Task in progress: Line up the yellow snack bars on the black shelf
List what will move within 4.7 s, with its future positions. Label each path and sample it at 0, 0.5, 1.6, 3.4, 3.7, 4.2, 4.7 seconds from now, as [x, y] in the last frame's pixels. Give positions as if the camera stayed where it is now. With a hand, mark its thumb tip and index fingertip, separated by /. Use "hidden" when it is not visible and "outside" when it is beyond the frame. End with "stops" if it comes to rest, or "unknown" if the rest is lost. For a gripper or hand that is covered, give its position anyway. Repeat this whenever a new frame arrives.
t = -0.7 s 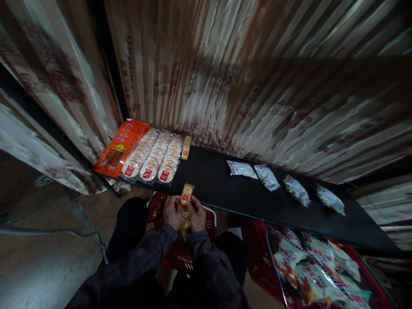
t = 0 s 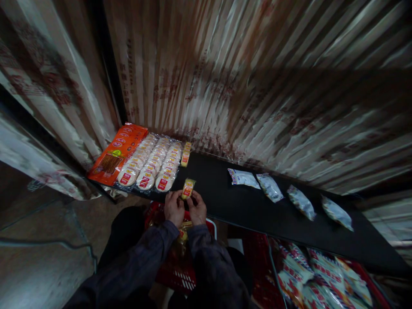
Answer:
yellow snack bar with red label: [188, 189] [187, 183] [186, 174] [184, 165] stops
left hand: [178, 202]/[184, 193] [179, 197]/[183, 188] [181, 190]/[186, 183] [188, 177]/[187, 170] stops
right hand: [188, 197]/[190, 191] [187, 191]/[189, 186] [187, 182]/[188, 177] [186, 171]/[187, 166] stops

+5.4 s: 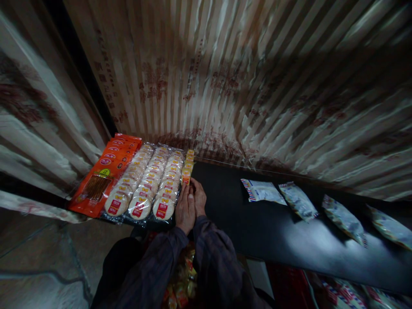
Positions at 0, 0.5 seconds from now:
left hand: [191, 195]/[191, 186] [192, 199]/[196, 194]
right hand: [191, 187]/[189, 180] [195, 197]/[192, 189]

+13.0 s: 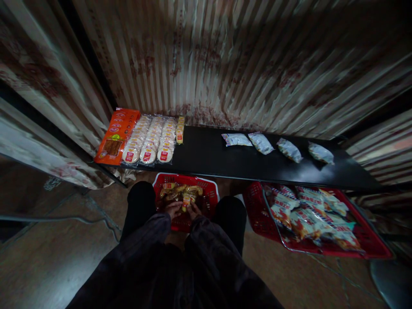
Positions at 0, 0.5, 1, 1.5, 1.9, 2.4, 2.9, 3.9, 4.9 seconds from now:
yellow snack bar with red label: [187, 202] [186, 201] [189, 194] [188, 182] [189, 171] [188, 162] [186, 156] [184, 146] [181, 142]
right hand: [188, 205]/[188, 201] [186, 204]/[188, 199] [190, 198]/[190, 195] [189, 188]/[190, 183] [189, 178]/[191, 173] [189, 168]/[191, 164] [188, 161]/[188, 157] [186, 151]/[187, 149] [183, 146]/[183, 144]

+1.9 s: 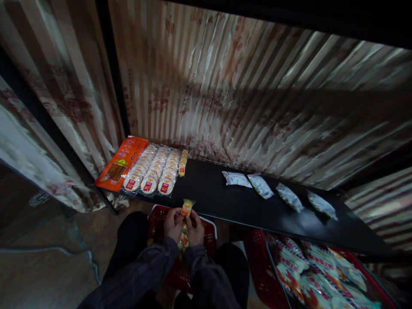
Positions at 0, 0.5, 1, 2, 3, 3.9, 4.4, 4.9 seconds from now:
yellow snack bar with red label: [187, 208] [187, 198] [186, 192] [185, 181] [182, 177] stops
left hand: [179, 218]/[183, 212] [180, 210]/[183, 202] [180, 203]/[183, 195] [185, 192]/[185, 186] [186, 188]/[186, 178] stops
right hand: [187, 216]/[188, 210] [188, 204]/[189, 199] [187, 196]/[188, 191] [186, 185]/[187, 182] [184, 179]/[184, 176] [187, 172]/[185, 171] stops

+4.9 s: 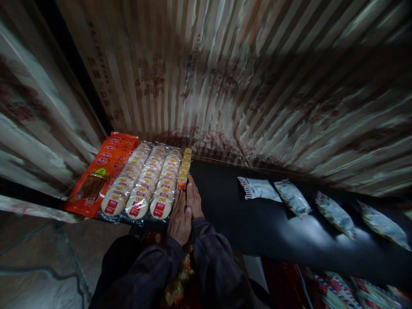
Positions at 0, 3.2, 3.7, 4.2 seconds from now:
yellow snack bar with red label: hidden [169, 272] [171, 262] [169, 267]
left hand: [189, 208]/[186, 192] [171, 281]/[166, 267] [167, 265]/[166, 261] [163, 266]/[165, 263]
right hand: [190, 183]/[188, 176] [174, 294]/[173, 282] unknown

